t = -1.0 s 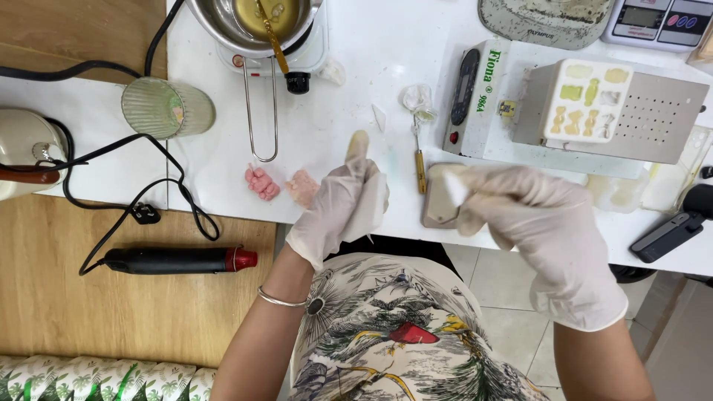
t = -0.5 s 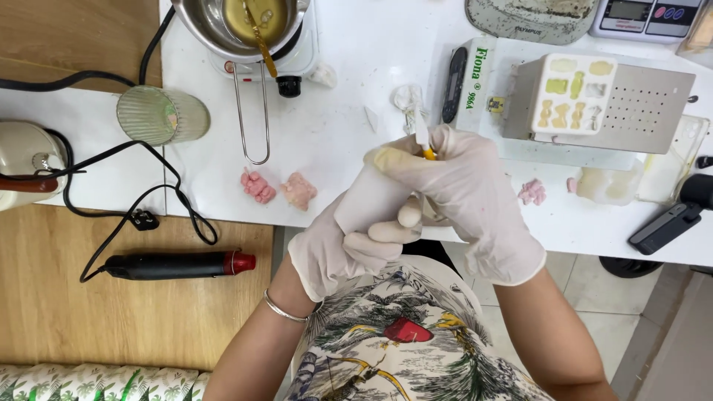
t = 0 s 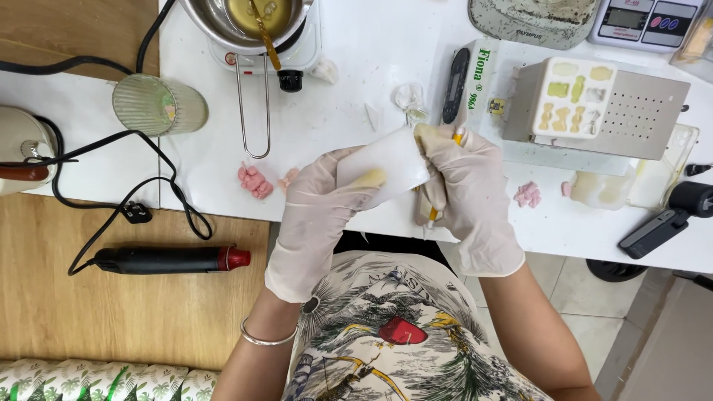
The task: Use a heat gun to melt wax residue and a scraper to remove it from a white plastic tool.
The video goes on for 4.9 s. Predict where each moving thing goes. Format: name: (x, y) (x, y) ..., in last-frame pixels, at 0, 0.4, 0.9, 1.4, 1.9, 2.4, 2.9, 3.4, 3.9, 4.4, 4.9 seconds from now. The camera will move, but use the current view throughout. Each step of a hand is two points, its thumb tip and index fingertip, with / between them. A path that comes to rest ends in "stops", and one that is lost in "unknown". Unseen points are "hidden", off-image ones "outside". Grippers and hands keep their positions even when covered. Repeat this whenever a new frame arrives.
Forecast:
white rectangular plastic tool: (383, 167) (372, 165) (367, 159) stops
yellow-handled scraper with white blade: (457, 139) (443, 148) (414, 151) (399, 160) (389, 174) (383, 169) (379, 167) (375, 159) (381, 169) (376, 159) (381, 166)
left hand: (375, 187)/(373, 148) (369, 184)/(364, 144) (383, 184)/(349, 124) (349, 168)/(354, 147) (347, 158)/(349, 137) (350, 159)/(352, 132) stops
right hand: (425, 129)/(417, 147) (410, 140)/(414, 165) (389, 145)/(386, 156) (378, 155)/(392, 149) (383, 175)/(387, 162) (381, 180)/(380, 165) (384, 179)/(376, 164) (387, 175)/(379, 158) (383, 175)/(380, 177) (385, 175)/(380, 167) (387, 184)/(384, 178)

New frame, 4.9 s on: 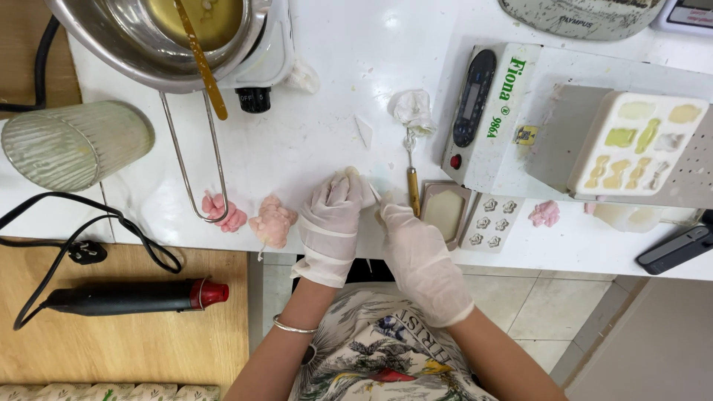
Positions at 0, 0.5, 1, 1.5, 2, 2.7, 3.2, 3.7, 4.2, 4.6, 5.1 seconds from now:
white rectangular plastic tool: (364, 193) (364, 193) (364, 192) (363, 192) (362, 191) (365, 188) (366, 190) (360, 186) (377, 242) (381, 286) (372, 320)
yellow-handled scraper with white blade: (381, 202) (376, 192) (375, 192) (385, 217) (385, 214) (389, 207) (379, 194) (383, 185) (437, 206) (472, 259) (482, 275)
left hand: (346, 201)/(349, 170) (345, 201)/(348, 170) (347, 199)/(349, 170) (344, 199)/(346, 168) (344, 199)/(345, 168) (350, 194)/(348, 167) (348, 197)/(348, 166) (344, 198)/(353, 173) (369, 242)/(379, 218) (380, 293)/(381, 264) (411, 360)/(387, 274)
right hand: (389, 224)/(385, 215) (391, 213)/(385, 205) (387, 213)/(380, 198) (393, 233)/(386, 222) (396, 233)/(388, 211) (398, 225)/(396, 216) (388, 211)/(383, 195) (385, 194)/(385, 185) (427, 208)/(416, 219) (431, 254)/(418, 264) (448, 273)/(431, 282)

